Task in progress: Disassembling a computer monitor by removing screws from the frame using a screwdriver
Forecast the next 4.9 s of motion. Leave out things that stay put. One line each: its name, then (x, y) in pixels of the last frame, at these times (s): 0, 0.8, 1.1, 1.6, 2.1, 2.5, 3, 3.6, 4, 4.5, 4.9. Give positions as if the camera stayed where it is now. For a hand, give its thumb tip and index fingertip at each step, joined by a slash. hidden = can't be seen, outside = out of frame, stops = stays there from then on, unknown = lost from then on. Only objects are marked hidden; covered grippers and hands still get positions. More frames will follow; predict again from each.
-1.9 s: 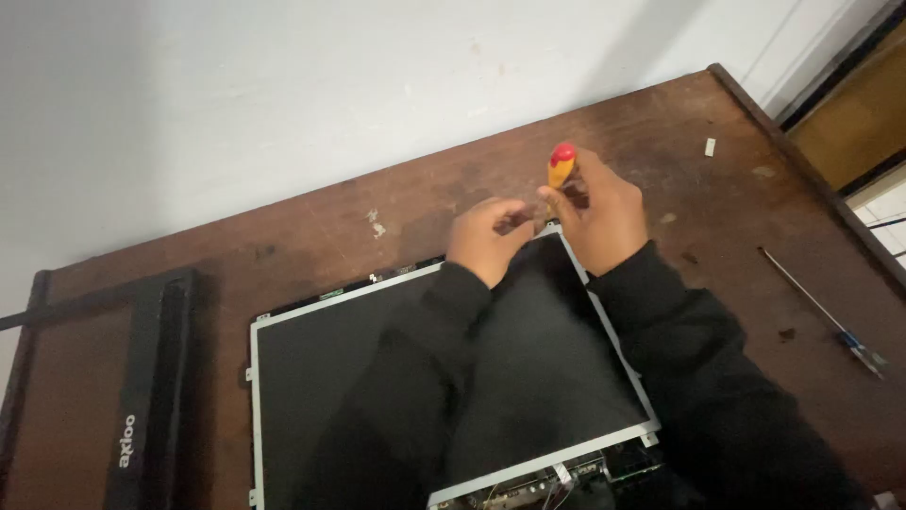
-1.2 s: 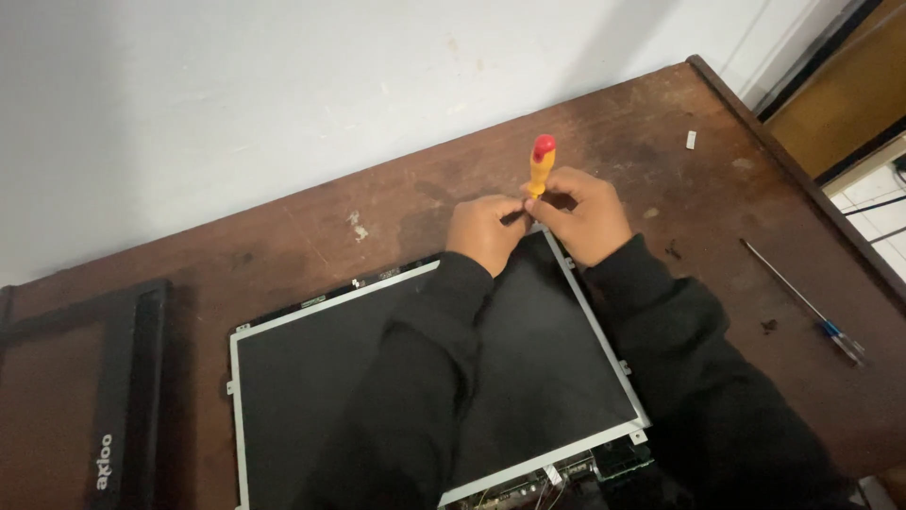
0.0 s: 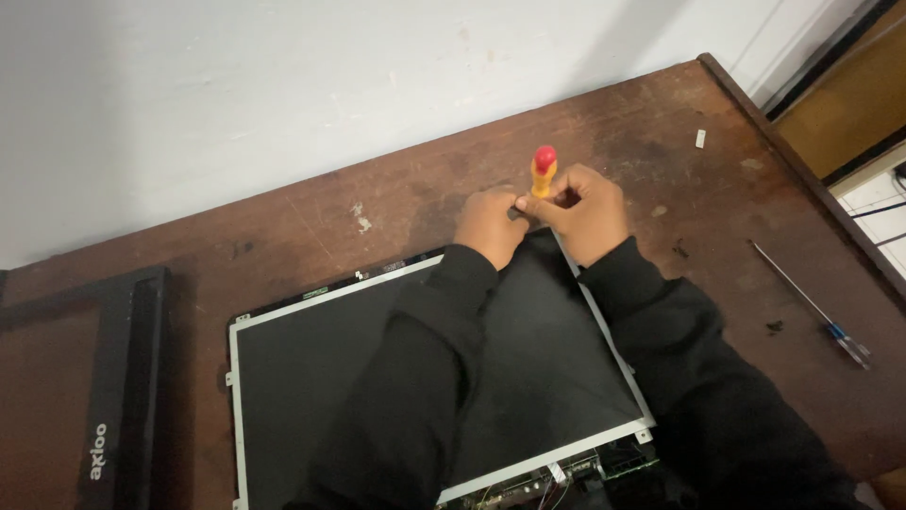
left hand: (526, 218)/(519, 220) (523, 214)/(513, 224) (529, 214)/(527, 214) (529, 215)/(524, 211) (538, 200)/(521, 222) (525, 207)/(516, 223) (527, 208)/(522, 219) (527, 211)/(526, 217) (525, 213)/(542, 204) (545, 208)/(533, 218) (546, 213)/(528, 229)
right hand: (522, 205)/(548, 201) (523, 198)/(549, 194) (533, 195)/(541, 196) (524, 200)/(549, 198) (529, 197)/(549, 199) (521, 195)/(540, 196) (527, 203)/(553, 201) (524, 197)/(543, 203) (536, 184)/(561, 106) (530, 189)/(528, 138) (521, 182)/(528, 128)

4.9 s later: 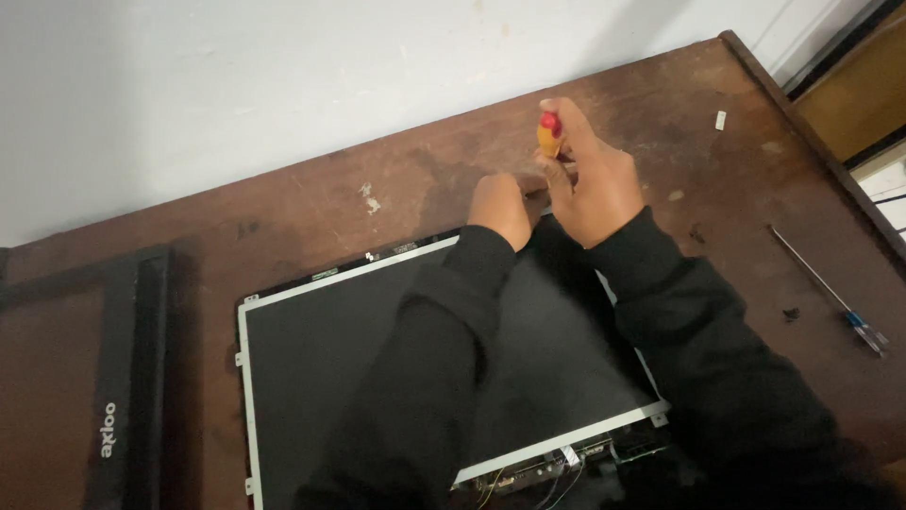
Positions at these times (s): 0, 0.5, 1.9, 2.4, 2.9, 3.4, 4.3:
yellow screwdriver with red cap: (548, 149) (721, 137) (822, 289) (853, 283) (663, 222) (650, 226) (696, 203)
left hand: (558, 192)/(539, 209) (570, 195)/(545, 195) (573, 197)/(550, 198) (572, 198)/(558, 183) (602, 231)/(608, 210) (602, 229)/(599, 235) (582, 206)/(593, 201)
right hand: (535, 158)/(545, 101) (715, 137)/(789, 86) (797, 312)/(836, 327) (806, 294)/(831, 298) (627, 222)/(636, 229) (608, 233)/(628, 245) (718, 174)/(686, 183)

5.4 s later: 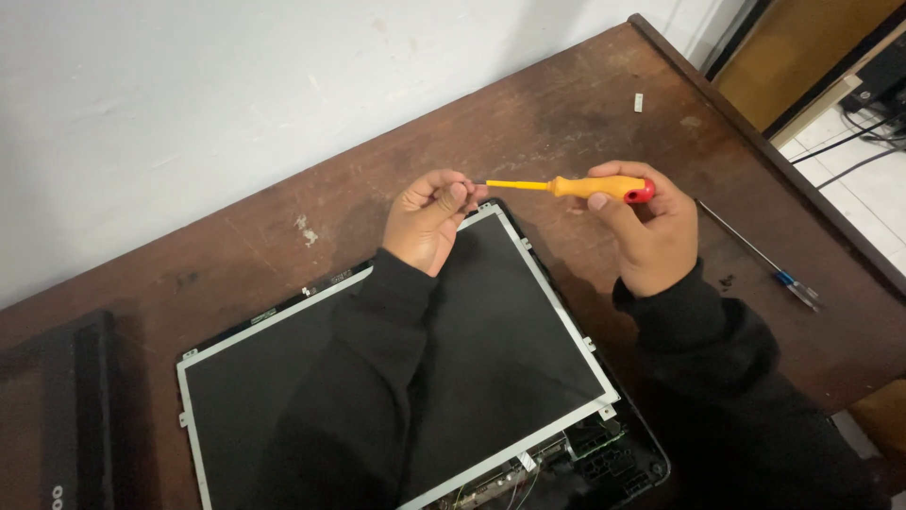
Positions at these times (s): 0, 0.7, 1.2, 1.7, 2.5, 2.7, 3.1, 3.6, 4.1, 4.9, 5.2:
yellow screwdriver with red cap: (569, 187) (570, 189) (581, 178) (587, 174) (588, 175) (590, 176) (589, 178) (603, 186) (579, 200) (568, 203) (558, 202)
tiny black screw: (471, 183) (473, 183) (485, 188) (493, 190) (495, 190) (497, 191) (498, 197) (531, 223) (526, 243) hidden hidden
left hand: (462, 186)/(462, 179) (469, 188)/(470, 175) (484, 194)/(485, 180) (499, 200)/(491, 175) (511, 201)/(501, 179) (507, 205)/(497, 179) (503, 203)/(498, 186) (488, 195)/(488, 167) (495, 194)/(499, 175) (532, 233)/(527, 209) (534, 227)/(522, 231)
right hand: (584, 195)/(588, 171) (586, 199)/(592, 178) (598, 183)/(612, 154) (612, 174)/(621, 146) (612, 174)/(620, 149) (614, 174)/(622, 148) (611, 174)/(621, 146) (614, 176)/(628, 135) (573, 202)/(582, 155) (561, 207)/(571, 166) (546, 207)/(563, 165)

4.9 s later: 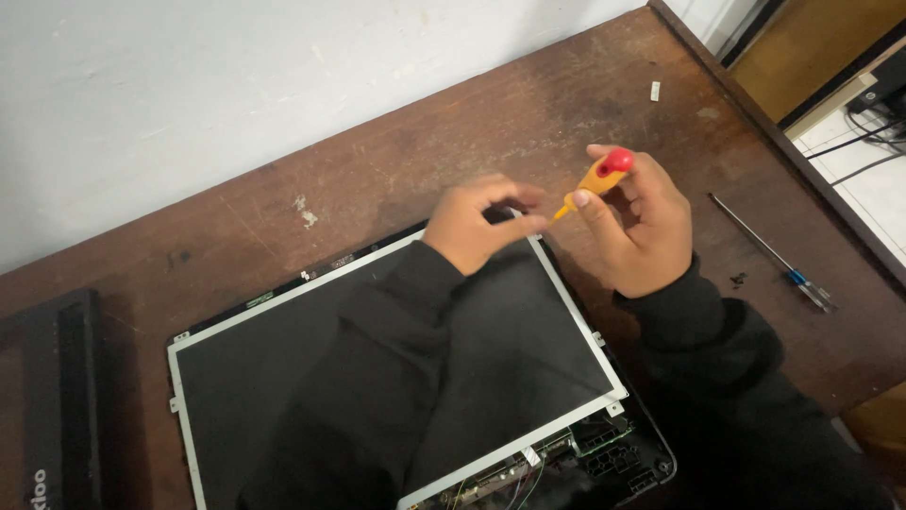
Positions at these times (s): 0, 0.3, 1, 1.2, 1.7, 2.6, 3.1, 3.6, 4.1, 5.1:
yellow screwdriver with red cap: (586, 191) (576, 190) (568, 190) (561, 187) (553, 182) (553, 185) (559, 194) (550, 191) (556, 181) (555, 196)
left hand: (546, 221)/(541, 197) (547, 216)/(533, 219) (542, 217)/(546, 208) (547, 215)/(546, 206) (540, 214)/(534, 224) (536, 220)/(513, 238) (540, 208)/(510, 235) (547, 224)/(524, 236) (536, 216)/(535, 221) (542, 225)/(549, 201)
right hand: (579, 195)/(592, 152) (563, 194)/(583, 151) (543, 214)/(552, 196) (547, 209)/(554, 200) (534, 204)/(543, 204) (534, 206)/(552, 219) (522, 220)/(552, 213) (531, 210)/(552, 211) (540, 206)/(557, 211) (529, 215)/(566, 216)

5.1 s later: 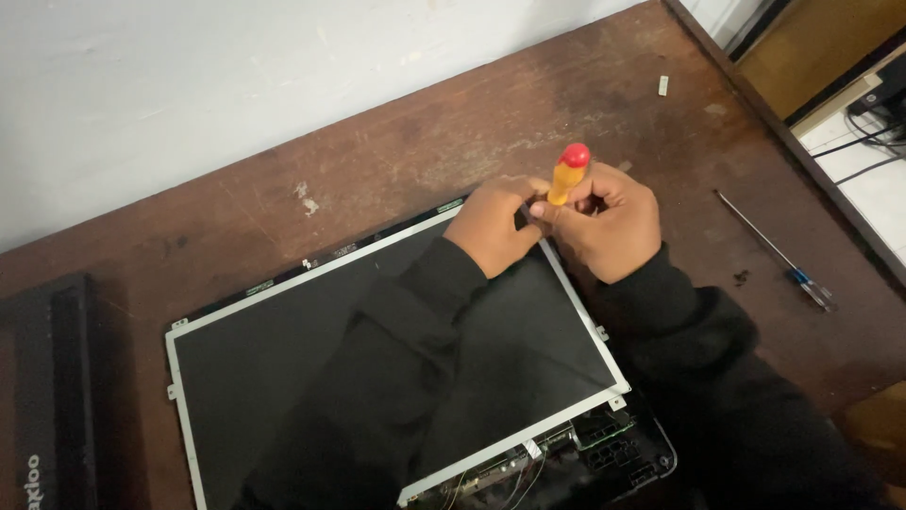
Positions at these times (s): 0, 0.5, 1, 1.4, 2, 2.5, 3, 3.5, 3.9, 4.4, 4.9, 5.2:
yellow screwdriver with red cap: (561, 190) (556, 179) (554, 184) (558, 187) (566, 188) (556, 189) (864, 159) (763, 240) (744, 242) (641, 235) (612, 220) (610, 205)
left hand: (547, 219)/(554, 195) (532, 209)/(526, 228) (530, 206)/(511, 228) (532, 208)/(515, 230) (531, 212)/(514, 235) (541, 209)/(522, 230) (539, 210)/(551, 203) (542, 214)/(547, 208) (541, 213)/(547, 209) (557, 240)/(558, 214) (565, 232)/(572, 223) (557, 223)/(555, 217)
right hand: (534, 208)/(571, 211) (538, 205)/(561, 209) (529, 210)/(550, 199) (537, 204)/(558, 207) (533, 210)/(552, 181) (522, 199)/(561, 193) (830, 164)/(842, 182) (740, 275)/(790, 280) (724, 282)/(771, 283) (616, 255)/(633, 245) (564, 229)/(576, 227) (581, 200)/(582, 206)

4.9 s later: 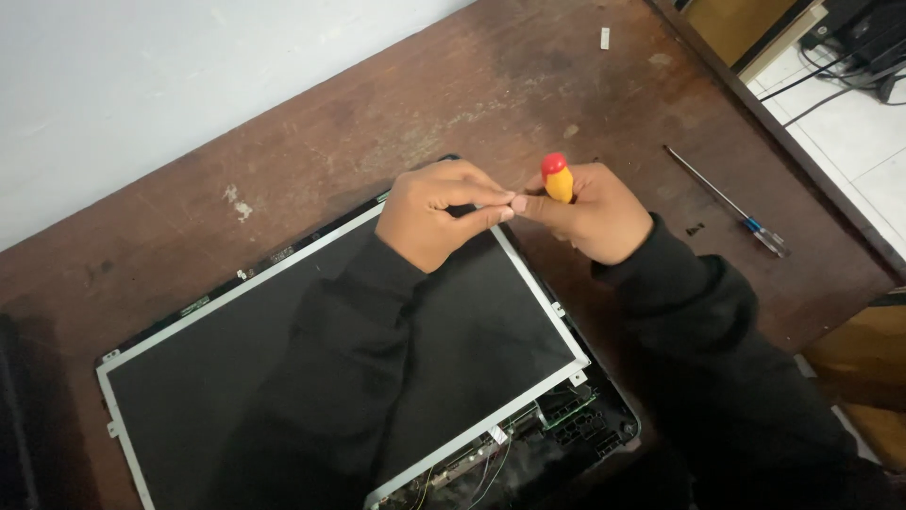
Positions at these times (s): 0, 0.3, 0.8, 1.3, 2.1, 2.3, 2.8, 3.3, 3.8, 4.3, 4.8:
yellow screwdriver with red cap: (561, 190) (557, 174) (599, 157) (589, 161) (578, 162) (578, 160) (575, 160) (570, 163) (347, 258) outside outside
tiny black screw: hidden hidden (494, 192) (492, 198) (486, 190) (484, 190) (484, 189) (479, 199) (277, 326) outside hidden
left hand: (512, 209)/(518, 198) (503, 199)/(500, 194) (494, 191)/(480, 199) (498, 190)/(485, 199) (492, 187)/(484, 188) (486, 182)/(485, 185) (489, 182)/(486, 186) (490, 230)/(465, 191) (53, 393)/(71, 377) (55, 404)/(58, 394) (58, 431)/(56, 423)
right hand: (512, 205)/(526, 201) (527, 172)/(530, 178) (604, 147)/(605, 137) (585, 156)/(590, 148) (567, 160)/(578, 145) (569, 156)/(578, 143) (564, 158)/(576, 148) (562, 163)/(572, 145) (332, 257)/(342, 235) outside outside

